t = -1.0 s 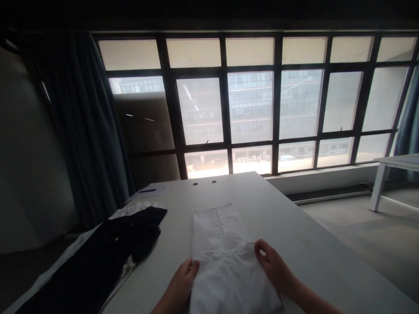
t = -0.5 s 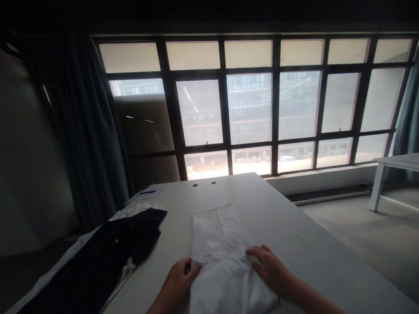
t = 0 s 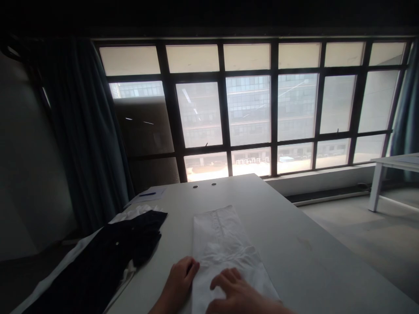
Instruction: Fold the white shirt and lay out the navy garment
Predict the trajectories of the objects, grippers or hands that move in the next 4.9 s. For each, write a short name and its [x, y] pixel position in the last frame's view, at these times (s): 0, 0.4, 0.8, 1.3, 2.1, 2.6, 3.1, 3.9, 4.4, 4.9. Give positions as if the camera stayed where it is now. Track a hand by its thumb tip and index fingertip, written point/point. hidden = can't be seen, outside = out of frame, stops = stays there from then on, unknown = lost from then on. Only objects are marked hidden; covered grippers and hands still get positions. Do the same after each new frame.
white shirt: [226, 257] [226, 258] [226, 259] [223, 259] [214, 260] [213, 259] [213, 257] [216, 257] [216, 259] [237, 270]
left hand: [199, 261]/[196, 274] [200, 265]/[195, 274] [198, 265]/[197, 272] [196, 264]/[196, 267] [255, 309]/[252, 306] outside/[258, 306] unknown
right hand: outside/[210, 304] outside/[186, 313] outside outside [236, 252]/[245, 263] [236, 250]/[242, 261] [238, 252]/[240, 257] [224, 303]/[223, 265] [236, 303]/[233, 266] unknown

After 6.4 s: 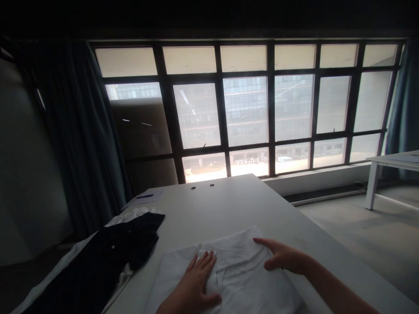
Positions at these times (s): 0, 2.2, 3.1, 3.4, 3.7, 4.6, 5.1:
white shirt: [221, 274] [229, 277] [224, 282] [221, 283] [221, 286] [222, 281] [224, 280]
left hand: [219, 306]/[218, 256] [203, 253]/[204, 267] [201, 258]/[198, 265] [199, 251]/[196, 265] [196, 254]/[195, 264] [194, 254]/[196, 252] [220, 286]/[214, 257]
right hand: [269, 269]/[254, 240] outside/[201, 278] [239, 243]/[246, 253] [237, 246]/[243, 259] [236, 248]/[242, 258] [213, 280]/[213, 254] [227, 258]/[224, 243]

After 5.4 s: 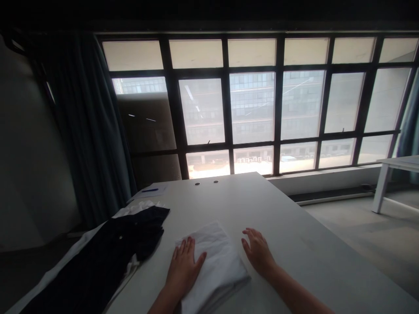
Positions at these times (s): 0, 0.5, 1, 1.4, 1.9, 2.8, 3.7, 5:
white shirt: [211, 263] [199, 252] [199, 251] [201, 252] [202, 254] [212, 259] [221, 281] [233, 276]
left hand: [205, 254]/[194, 240] [219, 273]/[219, 265] [210, 278]/[218, 281] [209, 285]/[216, 288] [216, 273]/[214, 264] outside/[228, 261] [231, 311]/[236, 281] [215, 273]/[212, 249]
right hand: [244, 241]/[243, 235] [238, 259]/[233, 253] [241, 252]/[234, 249] [242, 258]/[233, 261] [235, 260]/[236, 262] [224, 269]/[221, 248] [228, 264]/[221, 265] [243, 247]/[242, 231]

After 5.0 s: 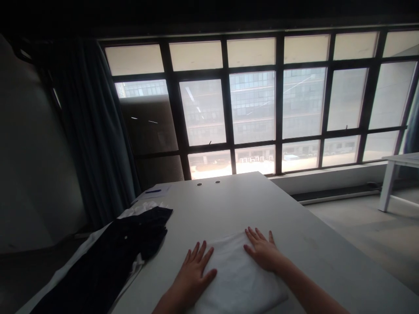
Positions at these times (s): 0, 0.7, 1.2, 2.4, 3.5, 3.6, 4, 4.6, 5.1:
white shirt: [235, 275] [235, 264] [230, 248] [221, 229] [230, 268] [231, 268] [230, 266] [249, 232] [258, 219]
left hand: [217, 272]/[214, 248] [238, 304]/[244, 279] [222, 284]/[223, 260] [188, 230]/[185, 227] [232, 286]/[230, 254] [229, 280]/[226, 251] [215, 260]/[203, 241] [220, 270]/[224, 251] [221, 270]/[223, 252]
right hand: [244, 246]/[244, 231] [252, 243]/[246, 240] [237, 285]/[234, 266] [250, 218]/[251, 220] [232, 257]/[231, 239] [234, 254]/[233, 236] [234, 252]/[232, 234] [245, 241]/[246, 227] [242, 241]/[244, 228]

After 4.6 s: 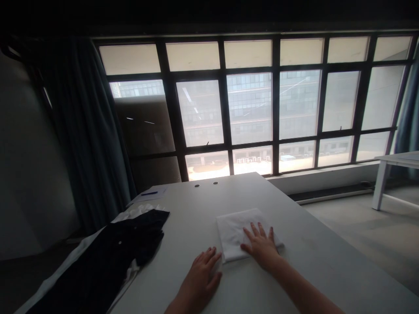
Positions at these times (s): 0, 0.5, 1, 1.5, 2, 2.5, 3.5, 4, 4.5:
white shirt: [247, 234] [256, 220] [278, 210] [274, 205] stops
navy garment: [102, 261] [102, 261] [102, 261] [102, 261] [102, 261] [102, 261] [102, 261] [114, 260] [127, 260]
right hand: [243, 243]/[245, 229] [241, 243]/[242, 230] [260, 231]/[267, 221] [255, 222]/[265, 212] [258, 219]/[264, 210] [261, 219]/[266, 211] [251, 246]/[254, 234] stops

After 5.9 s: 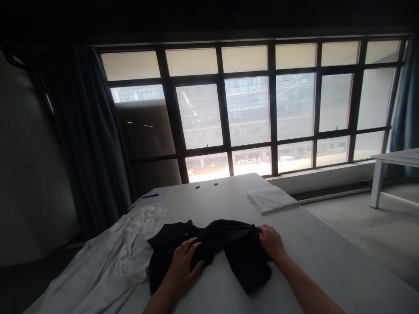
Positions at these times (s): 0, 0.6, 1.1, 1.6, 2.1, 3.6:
navy garment: [204, 244] [209, 241] [214, 247] [220, 253] [223, 265] [227, 300]
left hand: [200, 261]/[201, 245] [201, 254]/[194, 258] [227, 284]/[227, 287] [214, 284]/[210, 249] [190, 276]/[197, 278] [183, 293]/[182, 278]
right hand: [261, 232]/[255, 232] [252, 243]/[242, 224] [264, 236]/[256, 229] [273, 207]/[270, 204] [269, 252]/[262, 249] [255, 278]/[261, 275]

